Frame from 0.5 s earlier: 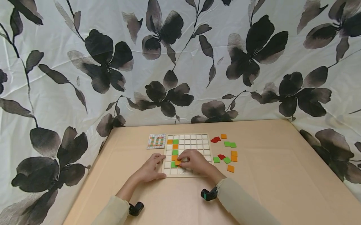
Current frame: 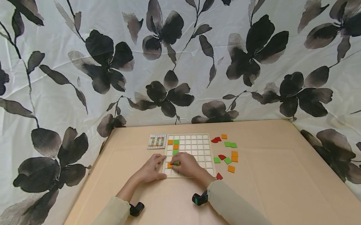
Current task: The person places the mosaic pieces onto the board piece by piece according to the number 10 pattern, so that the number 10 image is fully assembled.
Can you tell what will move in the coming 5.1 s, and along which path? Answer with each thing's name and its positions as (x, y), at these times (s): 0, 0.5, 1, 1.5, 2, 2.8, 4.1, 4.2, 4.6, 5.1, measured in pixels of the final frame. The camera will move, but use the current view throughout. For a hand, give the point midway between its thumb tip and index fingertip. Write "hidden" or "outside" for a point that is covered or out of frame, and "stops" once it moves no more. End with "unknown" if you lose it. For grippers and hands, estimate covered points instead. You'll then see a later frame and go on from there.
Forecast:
red quarter-circle tile: (219, 176) (219, 176) (219, 176) (219, 176) (219, 176) (219, 177) (220, 175) (220, 175) (217, 169) (210, 161)
right hand: (169, 167) (167, 168) (168, 166) (180, 162) (201, 162) (216, 177) (220, 178) (221, 176) (219, 171) (210, 164)

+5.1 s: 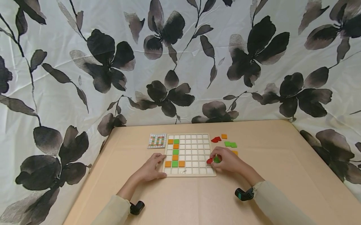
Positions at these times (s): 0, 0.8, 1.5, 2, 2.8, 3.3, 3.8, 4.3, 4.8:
red quarter-circle tile: (210, 161) (199, 150) (191, 143) stops
right hand: (210, 163) (199, 151) (190, 145) (189, 143) (188, 142) (195, 140) (207, 138) (216, 137) (222, 138)

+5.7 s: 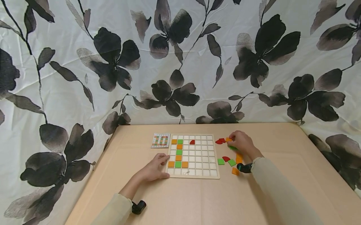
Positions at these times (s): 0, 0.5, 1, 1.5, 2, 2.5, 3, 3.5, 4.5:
orange square tile: (228, 140) (222, 138) (211, 139) (200, 143) (197, 143) stops
right hand: (228, 142) (221, 139) (209, 140) (199, 143) (197, 143) (199, 142) (204, 143) (212, 147) (225, 156)

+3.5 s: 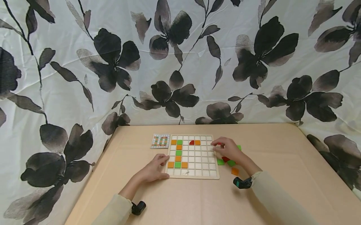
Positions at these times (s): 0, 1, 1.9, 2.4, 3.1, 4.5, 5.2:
red quarter-circle tile: (226, 159) (226, 154) (227, 156) (223, 151) (214, 144) (204, 138) (204, 140)
right hand: (211, 147) (225, 156) (225, 159) (221, 154) (211, 147) (202, 141) (203, 140)

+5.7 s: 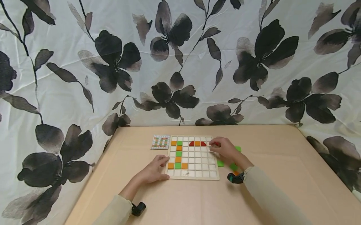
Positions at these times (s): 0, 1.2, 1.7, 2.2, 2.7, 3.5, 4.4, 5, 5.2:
green square tile: (221, 164) (220, 166) (221, 164) (215, 157) (209, 153) (204, 151) stops
right hand: (208, 148) (219, 168) (219, 166) (213, 159) (207, 155) (202, 151) (203, 151) (212, 153) (216, 156)

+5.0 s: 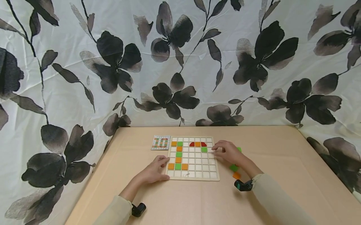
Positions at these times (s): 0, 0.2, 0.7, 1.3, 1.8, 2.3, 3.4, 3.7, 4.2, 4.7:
green square tile: (234, 168) (234, 168) (234, 168) (234, 168) (232, 167) (230, 166) (214, 160) (211, 158) (206, 155) (201, 153)
right hand: (212, 153) (217, 155) (227, 161) (233, 168) (231, 169) (229, 168) (213, 161) (210, 160) (204, 157) (200, 155)

